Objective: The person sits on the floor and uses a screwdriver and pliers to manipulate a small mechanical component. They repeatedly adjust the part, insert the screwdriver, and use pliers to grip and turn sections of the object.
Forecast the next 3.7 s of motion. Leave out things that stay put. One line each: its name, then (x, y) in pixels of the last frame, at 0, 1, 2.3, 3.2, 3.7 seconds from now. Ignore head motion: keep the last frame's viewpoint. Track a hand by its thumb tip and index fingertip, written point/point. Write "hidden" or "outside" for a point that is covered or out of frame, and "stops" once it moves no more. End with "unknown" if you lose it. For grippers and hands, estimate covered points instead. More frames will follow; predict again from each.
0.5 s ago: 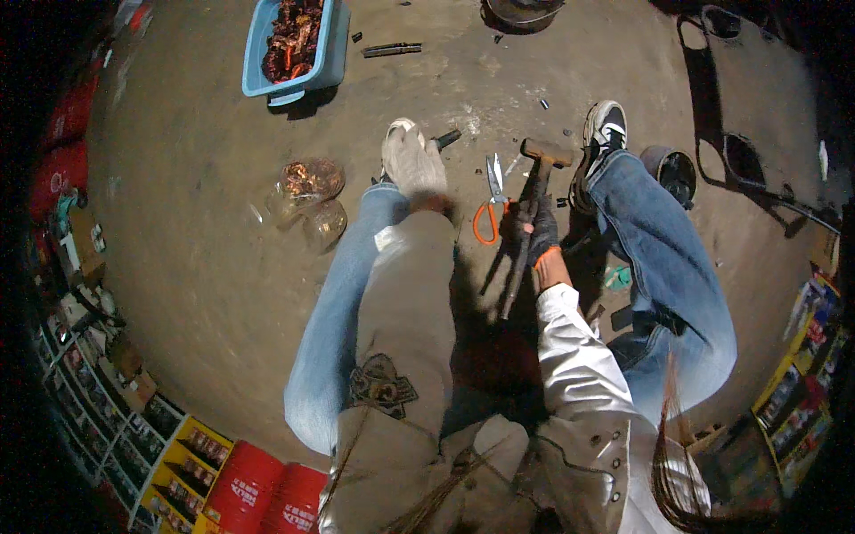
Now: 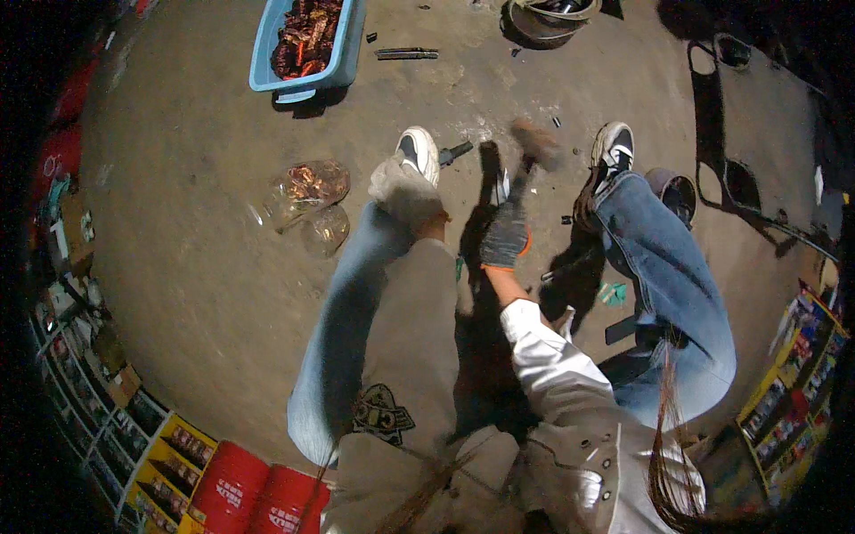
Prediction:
long-handled hammer: (520, 184) (544, 183) (498, 186) (543, 230) (543, 230)
dark cylindrical metal component: (453, 152) (453, 152) (453, 152) (493, 125) (669, 356)
left hand: (429, 233)/(422, 229) (434, 217)/(429, 215) (432, 213)/(430, 214) (496, 142)/(484, 127) (646, 344)/(678, 343)
right hand: (497, 204)/(499, 204) (516, 196)/(523, 192) (480, 208)/(490, 206) (543, 164)/(548, 146) (707, 393)/(711, 345)

